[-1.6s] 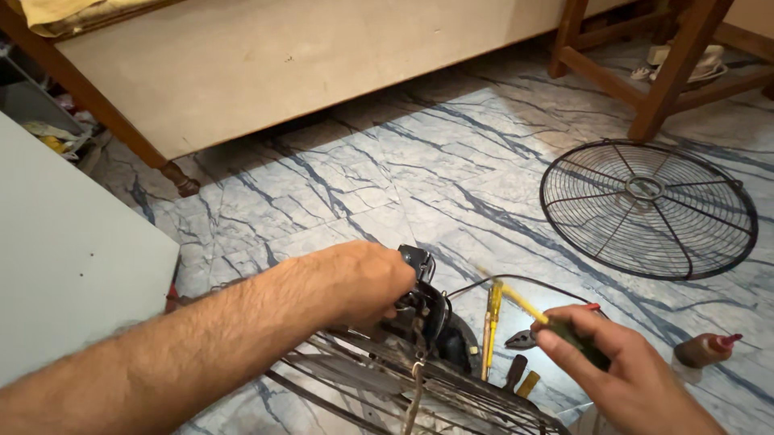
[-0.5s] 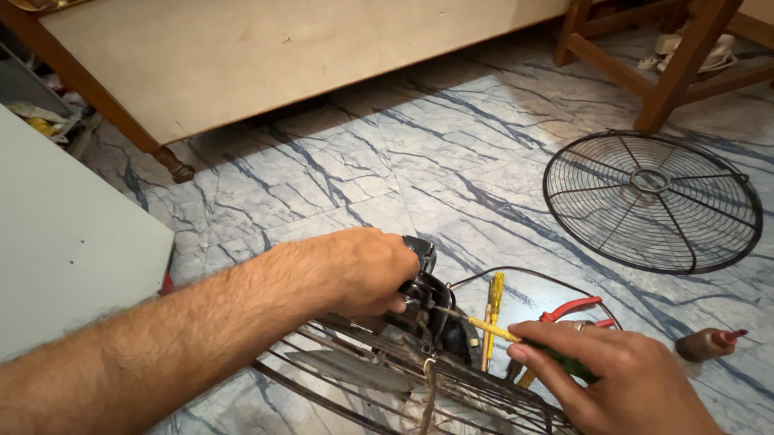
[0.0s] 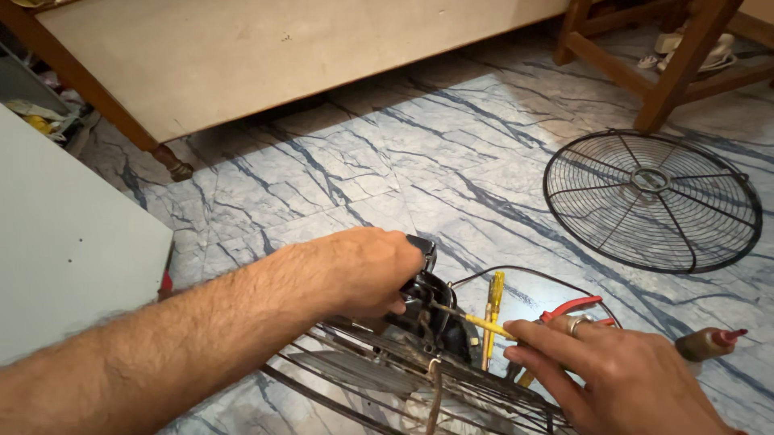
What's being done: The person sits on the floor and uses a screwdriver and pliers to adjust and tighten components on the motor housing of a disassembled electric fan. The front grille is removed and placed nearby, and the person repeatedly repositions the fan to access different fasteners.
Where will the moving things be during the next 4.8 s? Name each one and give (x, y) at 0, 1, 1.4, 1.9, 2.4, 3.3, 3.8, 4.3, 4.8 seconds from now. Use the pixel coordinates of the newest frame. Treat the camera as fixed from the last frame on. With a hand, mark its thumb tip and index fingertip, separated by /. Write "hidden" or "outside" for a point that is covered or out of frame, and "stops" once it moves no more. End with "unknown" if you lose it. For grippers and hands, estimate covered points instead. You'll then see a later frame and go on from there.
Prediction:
black electric table fan: (408, 359) (405, 350) (401, 343) (392, 338) (396, 337) (391, 336) (396, 338) (404, 339) (401, 329)
green-handled screwdriver with yellow shaft: (505, 332) (502, 332) (502, 332) (512, 347) (507, 332) (515, 327) (518, 326) (518, 329) (503, 334)
left hand: (394, 314)/(390, 285) (392, 335)/(443, 258) (388, 329)/(425, 281) (385, 329)/(416, 283) (390, 327)/(420, 270) (391, 327)/(414, 274) (392, 332)/(423, 271) (400, 336)/(420, 284) (395, 325)/(421, 268)
right hand: (524, 370)/(518, 332) (551, 382)/(496, 324) (531, 375)/(496, 326) (541, 388)/(499, 341) (510, 340)/(503, 336) (546, 375)/(502, 323) (525, 317)/(554, 342) (563, 369)/(510, 326) (539, 364)/(510, 333)

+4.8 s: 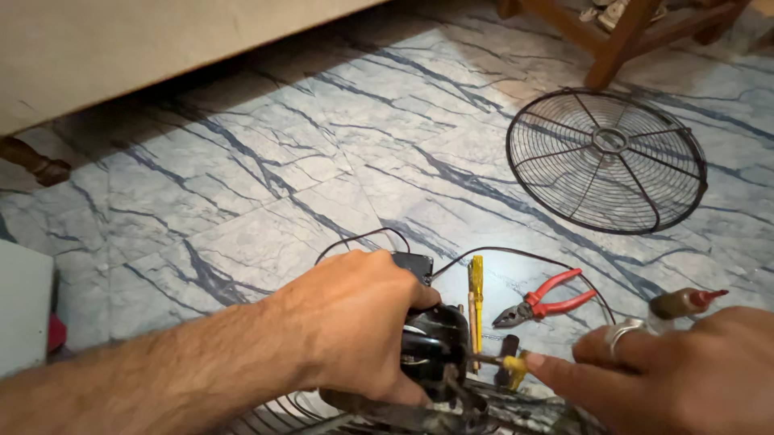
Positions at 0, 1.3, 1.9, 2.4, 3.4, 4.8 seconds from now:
black electric table fan: (414, 399) hidden outside outside outside outside
green-handled screwdriver with yellow shaft: (526, 366) (558, 379) outside outside outside outside
right hand: (579, 403)/(534, 364) (550, 421)/(527, 353) outside outside outside outside

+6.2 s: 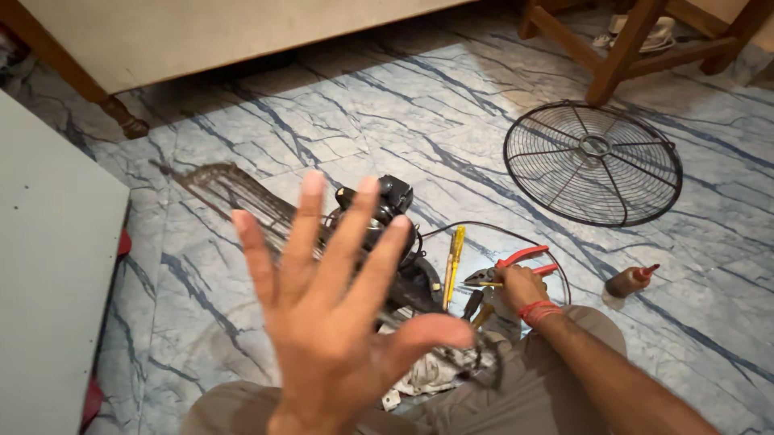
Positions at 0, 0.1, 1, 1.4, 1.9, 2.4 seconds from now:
black electric table fan: (369, 260) (379, 264) (352, 283) (358, 267) (371, 250) (371, 250)
green-handled screwdriver with yellow shaft: (499, 285) (498, 287) (503, 298) (506, 302) (506, 302) hidden
crumpled white cloth: (429, 369) (429, 369) (429, 369) (429, 369) (448, 314) (556, 186)
left hand: (476, 339)/(403, 225) (506, 333)/(427, 220) (238, 252)/(191, 189) (160, 193)/(191, 177) (155, 185)/(157, 153) (523, 304)/(519, 251)
right hand: (501, 289)/(497, 283) (500, 289)/(494, 283) (444, 359)/(465, 333) (479, 336)/(491, 321) (441, 333)/(446, 324) (542, 262)/(511, 259)

